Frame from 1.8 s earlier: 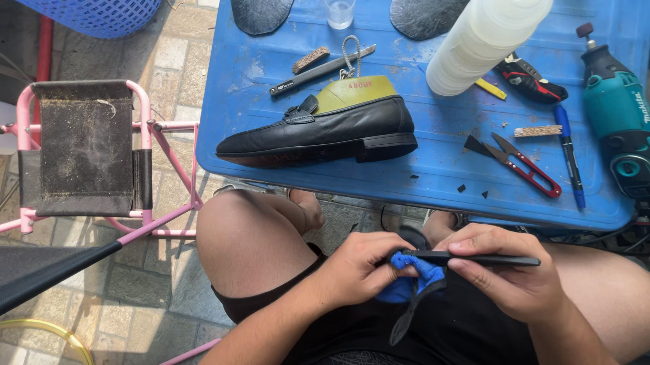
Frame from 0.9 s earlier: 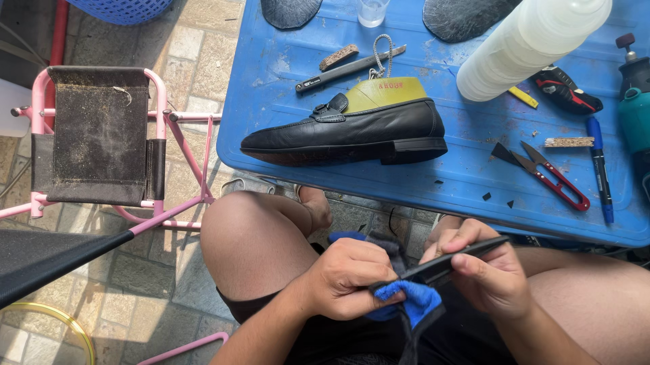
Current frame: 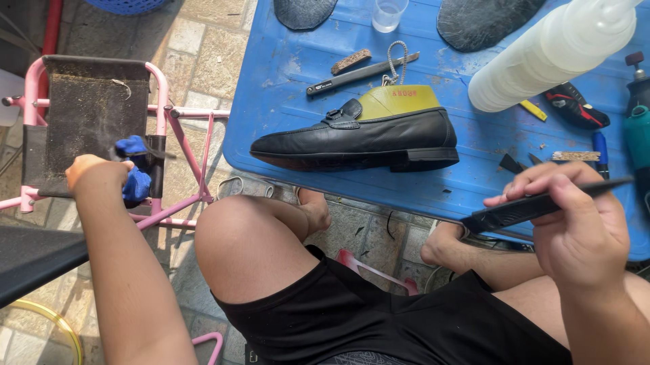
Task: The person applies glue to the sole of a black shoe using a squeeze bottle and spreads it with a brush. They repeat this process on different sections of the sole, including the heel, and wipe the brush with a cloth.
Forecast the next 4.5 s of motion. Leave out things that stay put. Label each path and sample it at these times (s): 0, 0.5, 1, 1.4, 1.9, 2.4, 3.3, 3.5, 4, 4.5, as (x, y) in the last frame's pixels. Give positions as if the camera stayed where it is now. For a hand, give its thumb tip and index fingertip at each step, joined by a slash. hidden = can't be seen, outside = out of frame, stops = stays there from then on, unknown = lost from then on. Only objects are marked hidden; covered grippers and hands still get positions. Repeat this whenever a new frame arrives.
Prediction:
black leather shoe: (361, 139) (358, 139) (358, 149) (350, 133) (330, 55) (359, 75) (366, 82) (362, 80) (360, 81) (356, 78)
blue cloth: (135, 170) (121, 158) stops
black brush: (538, 205) (463, 139) (494, 199) (471, 215) (490, 187) (496, 135) (613, 174) (605, 173) (595, 173) (593, 171)
white glue squeeze bottle: (548, 56) (548, 56) (548, 56) (548, 56) (548, 56) (545, 43) (608, 114) (600, 109) (590, 109) (590, 110)
left hand: (135, 155)/(103, 166) (234, 148)/(262, 126) (135, 128)/(252, 108) (397, 211)/(375, 145) (382, 128)/(371, 80) (385, 123)/(364, 74) (405, 118)/(373, 80) (401, 115)/(376, 84) stops
right hand: (559, 181)/(538, 195) (423, 180)/(437, 85) (453, 202)/(432, 165) (444, 209)/(425, 175) (493, 176)/(449, 128) (566, 63)/(482, 65) outside/(640, 74) outside/(629, 75) outside/(592, 95) outside/(596, 93)

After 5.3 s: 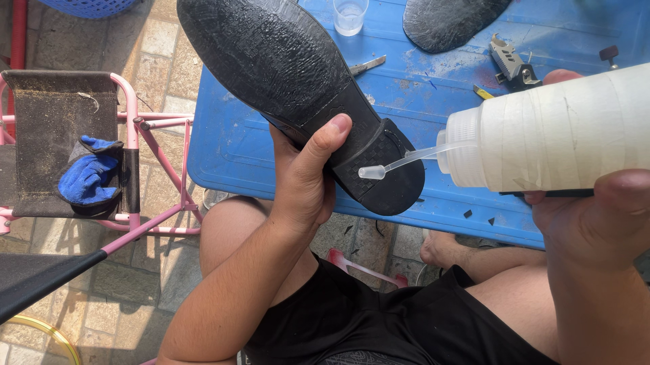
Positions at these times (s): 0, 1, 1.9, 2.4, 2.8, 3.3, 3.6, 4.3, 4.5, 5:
black leather shoe: (300, 89) (287, 84) (300, 89) (300, 94) (293, 95) (294, 97) (303, 99) (315, 94) stops
black brush: (564, 194) hidden (604, 196) (546, 189) (490, 190) (464, 131) (464, 142) (550, 221) (525, 226) (491, 235)
white glue squeeze bottle: (548, 134) (539, 161) (523, 145) (541, 129) (517, 96) (507, 40) (512, 45) (507, 57) stops
left hand: (340, 123)/(316, 93) (326, 115)/(295, 88) (354, 131)/(307, 93) (347, 132)/(314, 96) (333, 134)/(322, 95) (323, 137)/(323, 93) (334, 139)/(325, 95) (369, 143)/(319, 101) stops
right hand: (613, 179)/(555, 107) (598, 202)/(556, 128) (564, 185)/(565, 113) (615, 175)/(543, 102) (617, 88)/(520, 94) (522, 56)/(446, 63) (535, 66)/(442, 82) (518, 201)/(551, 185) (480, 200)/(515, 188) (456, 215)/(480, 203)

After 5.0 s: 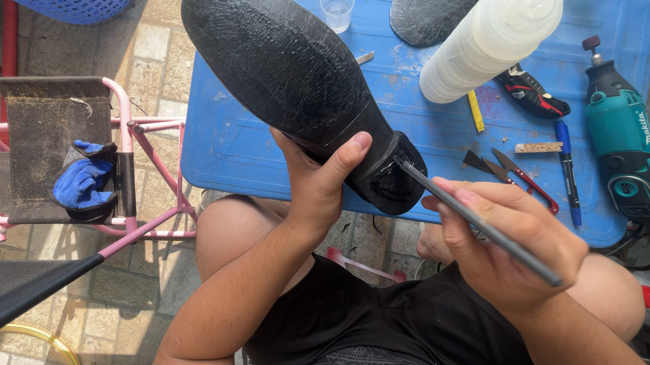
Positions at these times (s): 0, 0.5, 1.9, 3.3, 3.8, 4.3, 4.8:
black leather shoe: (305, 91) (309, 100) (323, 99) (277, 105) (285, 110) (278, 110) (274, 112)
black brush: (479, 222) (538, 154) (532, 141) (543, 150) (538, 152) (537, 159) (521, 167)
left hand: (361, 140)/(305, 99) (363, 152)/(327, 99) (367, 158)/(340, 101) (333, 141)/(327, 109) (346, 143)/(338, 115) (333, 139)/(322, 109) (328, 136)/(314, 107)
right hand: (446, 204)/(467, 191) (502, 158)/(519, 153) (506, 145)/(523, 147) (534, 145)/(540, 154) (523, 148)/(538, 156) (530, 157)/(548, 167) (510, 160)/(524, 179)

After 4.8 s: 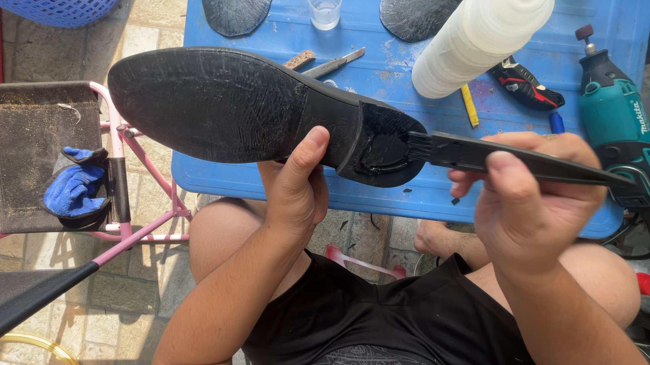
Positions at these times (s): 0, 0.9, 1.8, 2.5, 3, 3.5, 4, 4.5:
black leather shoe: (264, 114) (268, 133) (284, 146) (291, 148) (293, 149) (299, 151) (322, 156) (345, 166)
black brush: (516, 162) (530, 148) (523, 156) (488, 162) (507, 162) (546, 162) (485, 195) (479, 173)
left hand: (320, 136)/(305, 107) (325, 143)/(292, 111) (314, 152)/(294, 125) (312, 156)/(301, 133) (312, 158)/(300, 135) (319, 160)/(308, 136) (302, 162)/(336, 133) (339, 192)/(362, 168)
right hand: (505, 156)/(520, 175) (530, 150)/(531, 178) (522, 152)/(519, 177) (487, 158)/(492, 178) (501, 154)/(503, 176) (545, 153)/(553, 171) (429, 198)/(471, 135) (410, 195)/(424, 127)

